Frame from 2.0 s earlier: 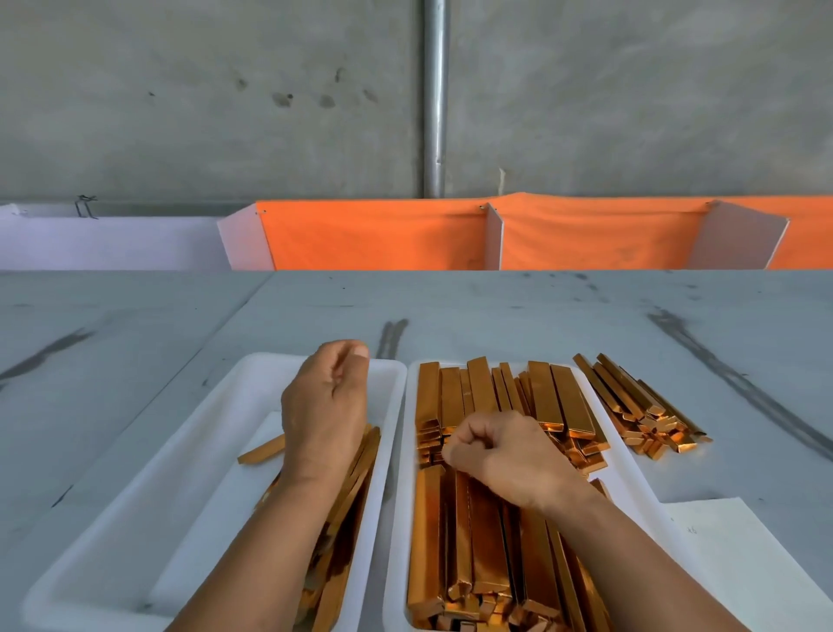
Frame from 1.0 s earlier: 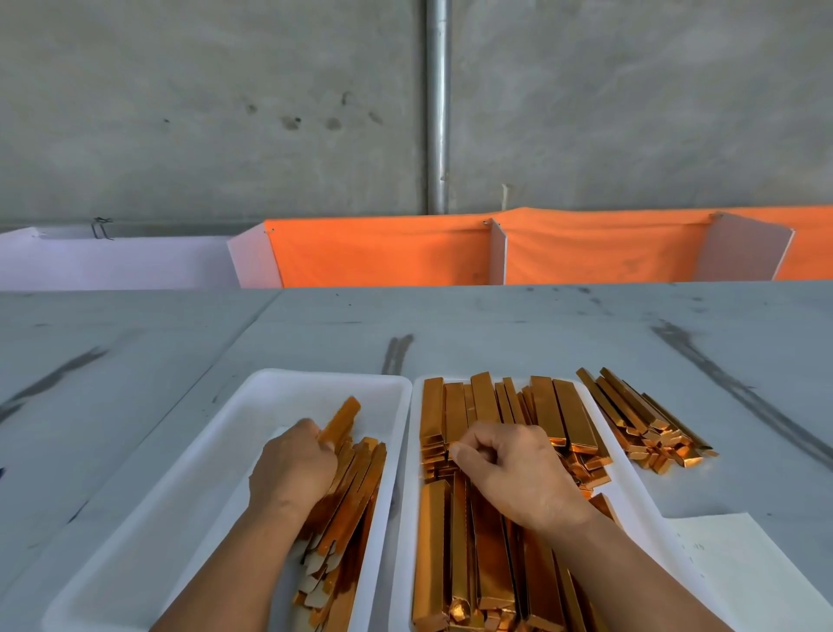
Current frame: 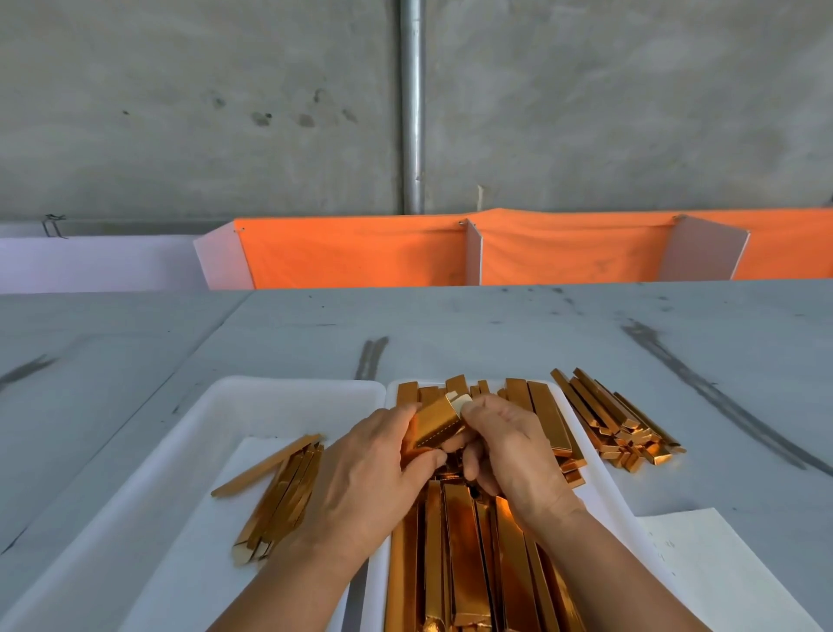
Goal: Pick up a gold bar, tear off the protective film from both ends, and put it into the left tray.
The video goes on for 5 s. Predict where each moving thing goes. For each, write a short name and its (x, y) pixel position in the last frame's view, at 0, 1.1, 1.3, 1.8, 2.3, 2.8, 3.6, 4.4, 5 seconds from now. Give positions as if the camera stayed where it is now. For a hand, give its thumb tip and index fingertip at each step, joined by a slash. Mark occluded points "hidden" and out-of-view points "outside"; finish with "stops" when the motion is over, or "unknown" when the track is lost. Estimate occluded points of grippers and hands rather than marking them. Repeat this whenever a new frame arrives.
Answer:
left hand: (451, 445)/(427, 392) (438, 439)/(414, 403) (435, 445)/(412, 408) (439, 439)/(412, 417) (448, 448)/(414, 428) (451, 458)/(427, 411) (448, 453)/(421, 394) (448, 447)/(419, 427) (452, 449)/(424, 424)
right hand: (465, 398)/(447, 422) (440, 421)/(437, 416) (445, 416)/(440, 419) (451, 408)/(444, 414) (458, 416)/(439, 417) (460, 413)/(450, 401) (442, 420)/(424, 400) (442, 421)/(428, 400) (461, 401)/(441, 381)

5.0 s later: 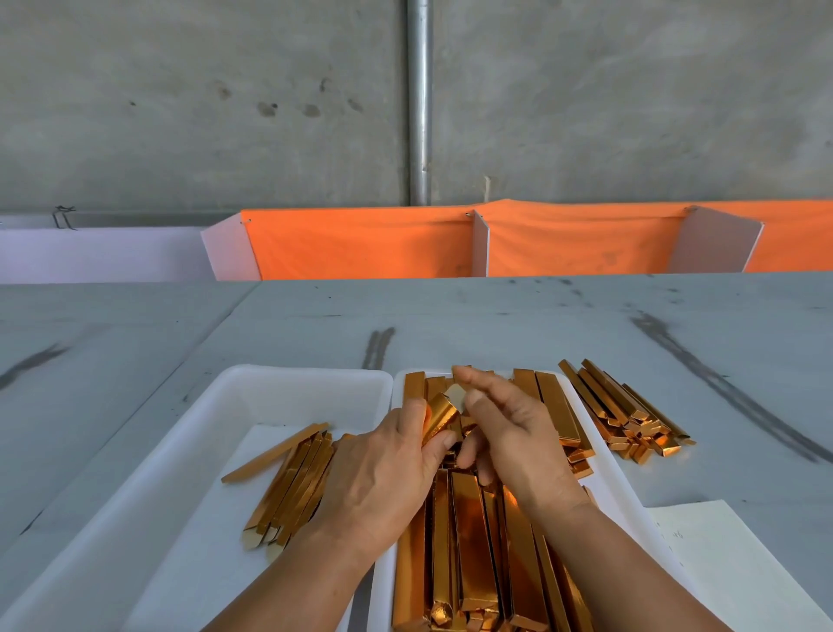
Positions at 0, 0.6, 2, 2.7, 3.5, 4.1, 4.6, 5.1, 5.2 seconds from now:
long gold bar-shaped box: (435, 420) (443, 425) (444, 429) (442, 426) (434, 419) (440, 422) (429, 411) (416, 406) (419, 408)
left hand: (460, 437)/(432, 412) (463, 442)/(442, 410) (467, 445)/(446, 410) (463, 445)/(444, 404) (455, 435)/(430, 401) (464, 444)/(435, 382) (463, 438)/(444, 378) (447, 421)/(400, 422) (449, 425)/(400, 426)
right hand: (470, 389)/(450, 369) (463, 386)/(451, 411) (461, 399)/(455, 407) (469, 402)/(453, 400) (459, 413)/(439, 393) (468, 397)/(463, 395) (474, 396)/(463, 403) (458, 404)/(452, 398) (458, 405)/(451, 400)

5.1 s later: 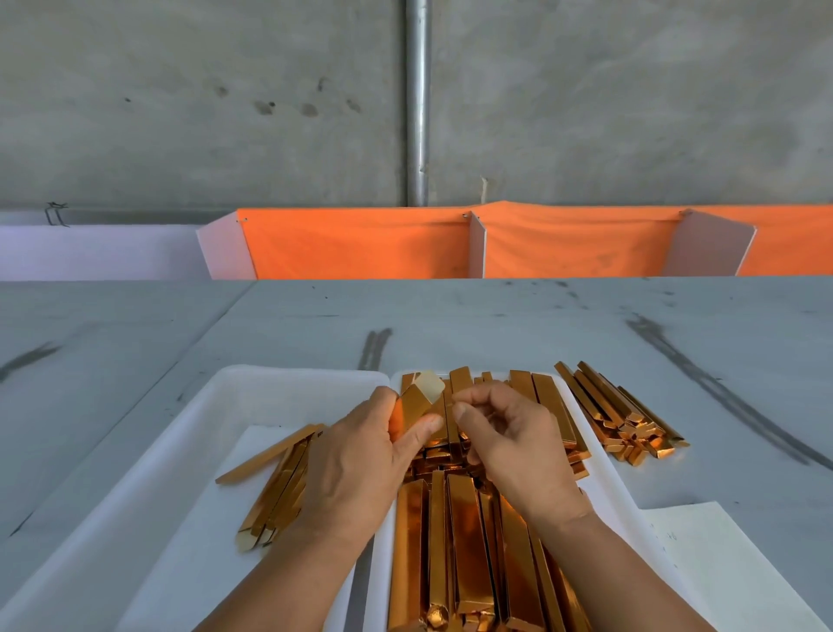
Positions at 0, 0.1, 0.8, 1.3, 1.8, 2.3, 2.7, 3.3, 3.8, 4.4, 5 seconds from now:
long gold bar-shaped box: (413, 408) (415, 410) (419, 421) (426, 434) (430, 438) (426, 433) (417, 420) (417, 423) (414, 420) (431, 427) (432, 432)
left hand: (444, 423)/(396, 423) (446, 427)/(396, 427) (451, 440)/(401, 431) (459, 451)/(410, 445) (464, 457)/(415, 447) (461, 454)/(409, 441) (447, 430)/(400, 438) (444, 425)/(416, 398) (441, 426)/(415, 386) (460, 435)/(442, 404) (464, 444)/(438, 405)
right hand: (455, 405)/(449, 400) (455, 407)/(447, 401) (451, 411)/(439, 407) (453, 418)/(441, 425) (446, 419)/(441, 402) (450, 409)/(437, 406) (441, 414)/(425, 388) (441, 416)/(424, 396) (433, 420)/(417, 391) (472, 393)/(449, 390) (446, 401)/(436, 407)

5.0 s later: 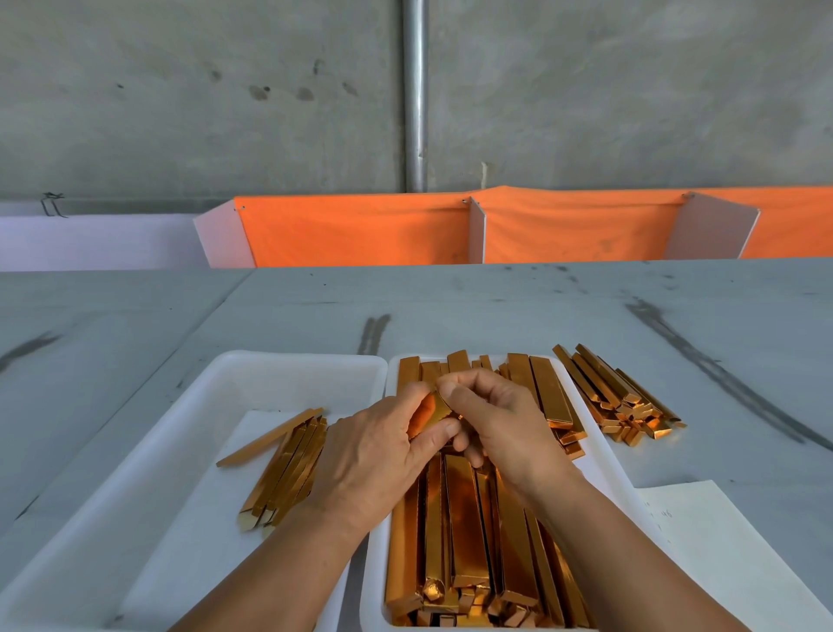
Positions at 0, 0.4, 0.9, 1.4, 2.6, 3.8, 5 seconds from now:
long gold bar-shaped box: (428, 413) (431, 415) (431, 414) (431, 419) (434, 431) (428, 418) (426, 414)
left hand: (460, 423)/(434, 387) (458, 424)/(428, 412) (460, 430)/(422, 416) (458, 428)/(422, 424) (465, 439)/(426, 440) (454, 425)/(418, 432) (453, 421)/(412, 433)
right hand: (442, 382)/(432, 388) (446, 385)/(442, 392) (448, 386)/(445, 391) (448, 394)/(444, 396) (451, 421)/(452, 413) (455, 405)/(444, 398) (452, 401)/(442, 394)

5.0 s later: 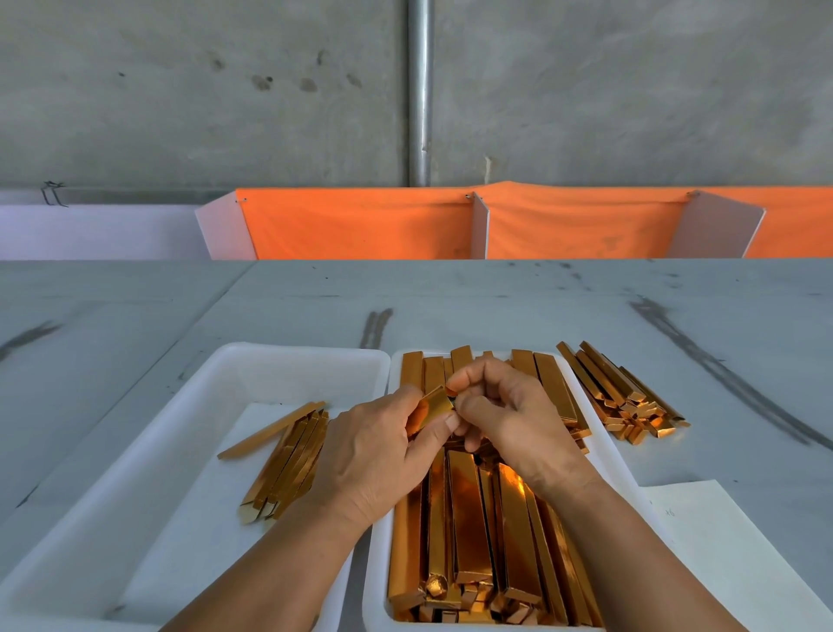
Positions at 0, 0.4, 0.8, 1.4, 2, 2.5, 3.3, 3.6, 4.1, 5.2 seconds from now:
left hand: (458, 417)/(416, 429) (460, 418)/(415, 429) (463, 422)/(421, 428) (461, 421)/(420, 424) (462, 417)/(440, 383) (463, 417)/(437, 385) (466, 415)/(441, 393) (463, 415)/(438, 392) (460, 413)/(440, 377) (460, 412)/(446, 379)
right hand: (457, 397)/(447, 389) (465, 394)/(450, 384) (460, 399)/(451, 386) (450, 395)/(446, 388) (449, 393)/(445, 382) (467, 389)/(440, 383) (470, 384)/(447, 376) (453, 387)/(444, 388) (457, 385)/(440, 381) (471, 380)/(444, 383)

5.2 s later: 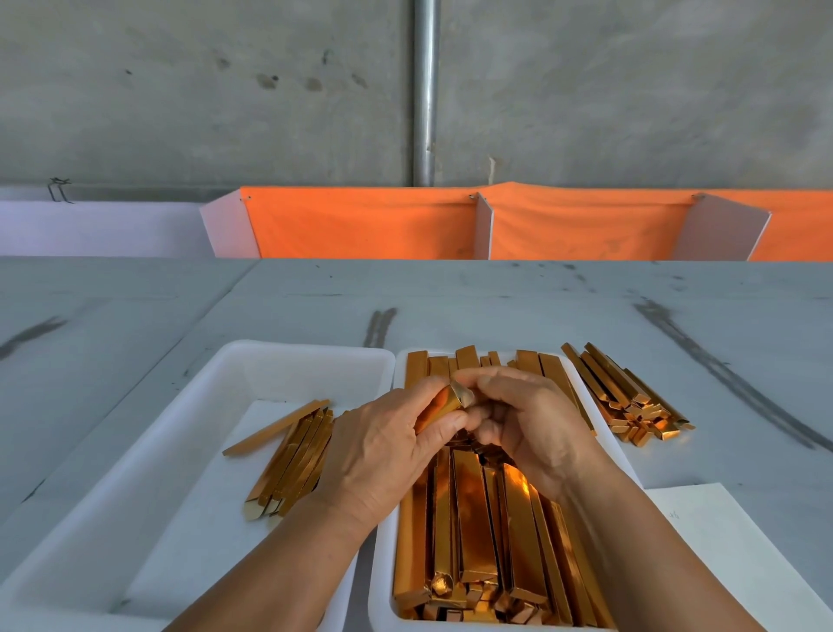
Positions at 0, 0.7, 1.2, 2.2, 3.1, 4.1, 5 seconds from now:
long gold bar-shaped box: (439, 408) (439, 408) (434, 405) (439, 408) (426, 398) (479, 463) (502, 522)
left hand: (467, 412)/(452, 378) (473, 418)/(448, 380) (467, 413)/(443, 382) (472, 417)/(446, 386) (456, 403)/(427, 373) (399, 352)/(401, 356) (306, 452)/(293, 455)
right hand: (477, 380)/(450, 383) (457, 390)/(456, 390) (455, 388)/(453, 399) (466, 391)/(450, 391) (450, 389)/(434, 379) (475, 388)/(465, 401) (460, 417)/(452, 433)

